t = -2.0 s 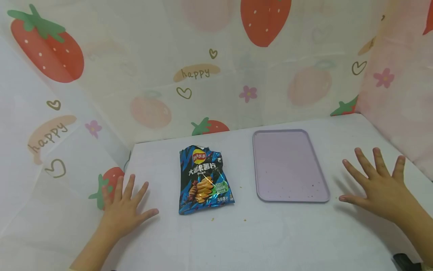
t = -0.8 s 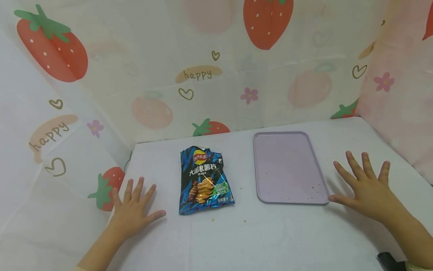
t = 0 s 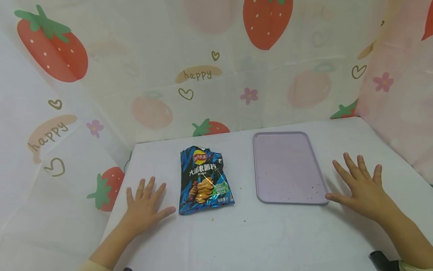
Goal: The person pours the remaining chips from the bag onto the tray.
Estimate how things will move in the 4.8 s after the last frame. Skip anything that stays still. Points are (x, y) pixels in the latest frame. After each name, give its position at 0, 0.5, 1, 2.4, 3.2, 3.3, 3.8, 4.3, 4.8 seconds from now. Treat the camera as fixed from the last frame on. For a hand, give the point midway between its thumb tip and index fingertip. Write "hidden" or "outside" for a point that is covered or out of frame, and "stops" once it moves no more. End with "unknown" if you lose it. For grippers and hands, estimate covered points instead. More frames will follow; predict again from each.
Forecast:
blue Lay's chip bag: (204, 181) (204, 181) (204, 181) (204, 180) (203, 176) (203, 174) (207, 169) (211, 160) (218, 149)
left hand: (171, 192) (177, 190) (181, 187) (187, 184) (187, 181) (187, 179) (190, 172) (193, 165) (198, 155)
right hand: (319, 175) (319, 175) (317, 176) (310, 183) unknown

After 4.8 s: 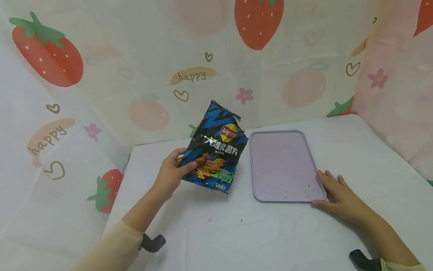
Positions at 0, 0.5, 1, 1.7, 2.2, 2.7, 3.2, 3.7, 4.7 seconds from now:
blue Lay's chip bag: (214, 149) (226, 139) (241, 133) (258, 134) (264, 135) (262, 139) (266, 138) (266, 142) hidden
left hand: (194, 155) (202, 143) (213, 132) (229, 126) (235, 120) (241, 119) (244, 121) (242, 123) unknown

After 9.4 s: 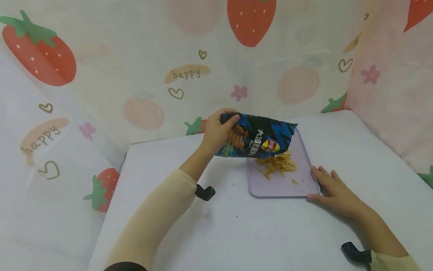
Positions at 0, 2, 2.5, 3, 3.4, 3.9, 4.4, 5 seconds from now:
blue Lay's chip bag: (256, 136) (254, 135) (254, 131) (257, 133) (260, 127) (259, 124) (264, 129) (258, 134)
left hand: (234, 114) (233, 112) (234, 112) (236, 112) (238, 110) (237, 109) (246, 111) (243, 111)

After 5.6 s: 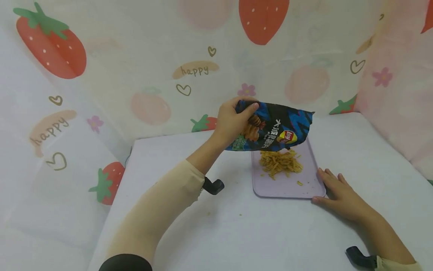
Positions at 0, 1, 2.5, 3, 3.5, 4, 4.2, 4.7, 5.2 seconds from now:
blue Lay's chip bag: (272, 126) (268, 129) (246, 133) (231, 141) (217, 151) (213, 152) stops
left hand: (254, 109) (247, 109) (214, 118) (197, 131) (183, 144) (180, 147) (180, 147) (181, 147) (184, 150)

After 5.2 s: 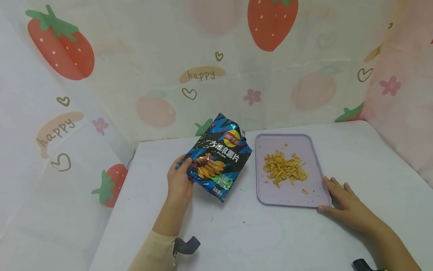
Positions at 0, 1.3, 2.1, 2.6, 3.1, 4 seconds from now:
blue Lay's chip bag: (219, 158) (222, 164) (223, 169) (225, 170) stops
left hand: (189, 154) (197, 163) (199, 173) (202, 176) (202, 179) (199, 185)

